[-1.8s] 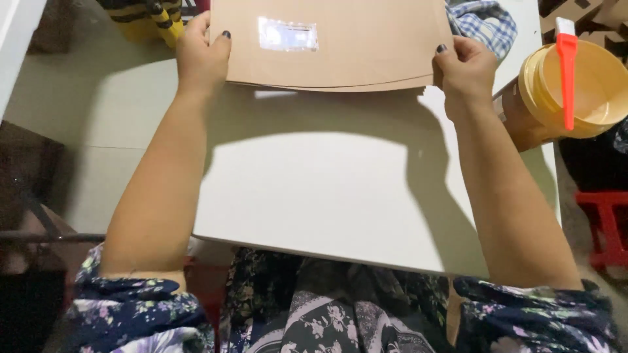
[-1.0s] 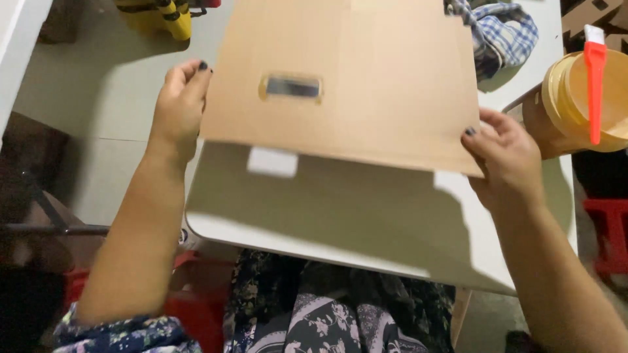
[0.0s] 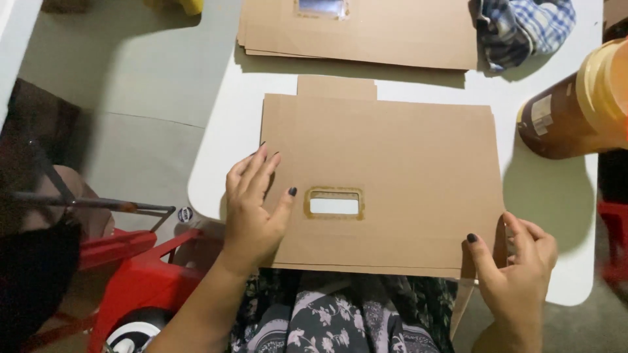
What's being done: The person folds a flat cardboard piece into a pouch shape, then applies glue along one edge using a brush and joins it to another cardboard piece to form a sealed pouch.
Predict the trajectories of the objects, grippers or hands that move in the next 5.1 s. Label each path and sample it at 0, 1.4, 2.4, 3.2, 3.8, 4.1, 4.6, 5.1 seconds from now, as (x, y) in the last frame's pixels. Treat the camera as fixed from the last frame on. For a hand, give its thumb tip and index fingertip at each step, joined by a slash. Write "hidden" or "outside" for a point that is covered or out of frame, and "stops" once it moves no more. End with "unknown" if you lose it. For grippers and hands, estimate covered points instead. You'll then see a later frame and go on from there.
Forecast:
brown cardboard sheets with window cutout: (381, 184) (388, 173) (380, 170) (384, 168) stops
left hand: (288, 193)/(277, 155) (267, 167)/(271, 131) (268, 163)/(277, 129) (273, 165)/(276, 133) (274, 166)/(277, 134) (274, 165)/(276, 134) (275, 165)/(278, 134) (278, 164)/(283, 131)
right hand: (475, 243)/(512, 216) (499, 234)/(533, 213) (486, 238)/(517, 217) (494, 235)/(524, 216) (493, 237)/(527, 218) (492, 236)/(528, 217) (492, 234)/(530, 216) (433, 238)/(459, 195)

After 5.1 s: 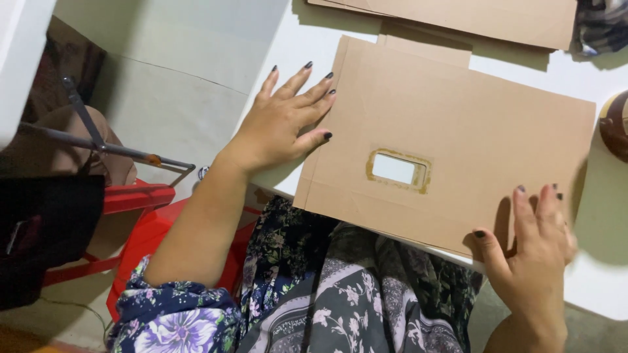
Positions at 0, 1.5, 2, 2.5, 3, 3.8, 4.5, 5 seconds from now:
left hand: (327, 132)/(335, 96) (335, 144)/(346, 108) (330, 144)/(347, 107) (329, 139)/(341, 111) (328, 140)/(341, 106) (329, 141)/(348, 94) (371, 180)/(372, 161) (388, 187)/(377, 162)
right hand: (484, 232)/(520, 190) (387, 225)/(403, 170) (388, 226)/(405, 170) (400, 160)/(404, 102) (401, 141)/(406, 86) (346, 192)/(339, 137) (387, 222)/(377, 204) outside

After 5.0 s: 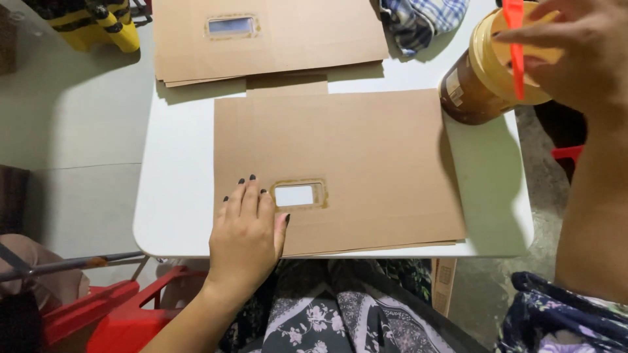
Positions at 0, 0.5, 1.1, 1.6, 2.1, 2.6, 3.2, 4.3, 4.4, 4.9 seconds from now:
red glue brush: (516, 41) (528, 39) (518, 44) (486, 53) (443, 65) (197, 192) (191, 205) (197, 152) (195, 154) (200, 86)
left hand: (284, 213)/(266, 195) (279, 217)/(276, 201) (306, 233)/(279, 201) (308, 271)/(283, 206) (281, 245)/(287, 209) (281, 230)/(284, 225) (286, 234)/(290, 220) (289, 239)/(289, 215) (288, 239)/(288, 217) (281, 236)/(285, 217)
right hand: (523, 49)/(504, 34) (514, 58)/(509, 56) (545, 17)/(530, 23) unknown

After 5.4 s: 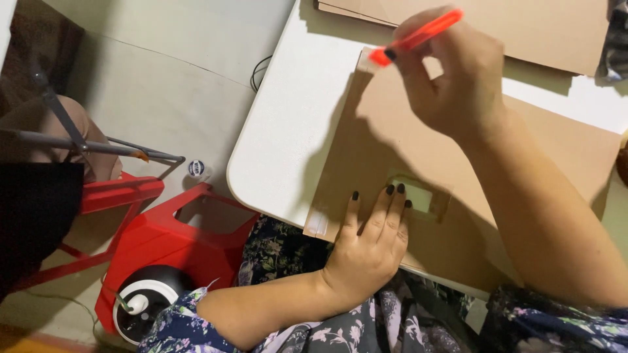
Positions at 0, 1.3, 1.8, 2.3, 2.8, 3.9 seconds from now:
red glue brush: (412, 41) (379, 205) (358, 177) (413, 52) (366, 206) (327, 307)
left hand: (401, 234)/(404, 218) (387, 234)/(399, 216) (392, 230)/(402, 214) (399, 234)/(402, 216) (391, 233)/(403, 220) (401, 238)/(410, 208)
right hand: (400, 41)/(402, 37) (358, 214)/(358, 200) (347, 189)/(345, 179) (405, 54)/(413, 52) (366, 207)/(354, 191) (326, 334)/(323, 313)

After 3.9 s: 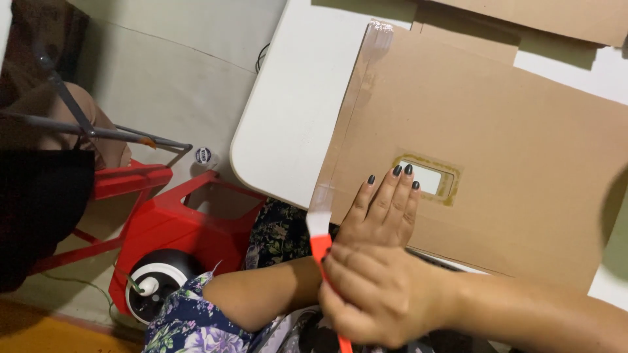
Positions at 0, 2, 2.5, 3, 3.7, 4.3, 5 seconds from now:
red glue brush: (331, 281) outside outside (584, 74) (404, 101) (422, 30) (400, 56)
left hand: (408, 218)/(418, 187) (413, 212)/(425, 190) (413, 212)/(427, 189) (405, 215)/(420, 189) (409, 212)/(417, 190) (409, 216)/(405, 205) (403, 215)/(416, 188)
right hand: (330, 308)/(327, 288) outside unknown

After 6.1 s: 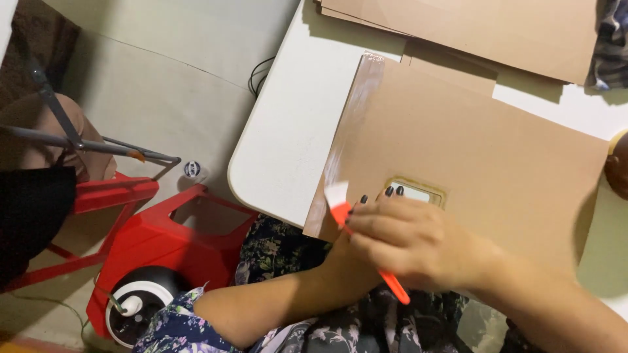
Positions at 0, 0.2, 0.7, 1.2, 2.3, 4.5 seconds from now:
red glue brush: (365, 241) (372, 211) (355, 263) (352, 292) (353, 303) hidden
left hand: (369, 225)/(373, 217) (394, 232)/(397, 222) (402, 238)/(407, 217) (406, 244)/(409, 207) (403, 238)/(410, 207) (404, 232)/(419, 213)
right hand: (381, 259)/(356, 238) (377, 234)/(362, 211) (370, 286)/(346, 260) (343, 304)/(344, 292) (358, 319)/(348, 303) unknown

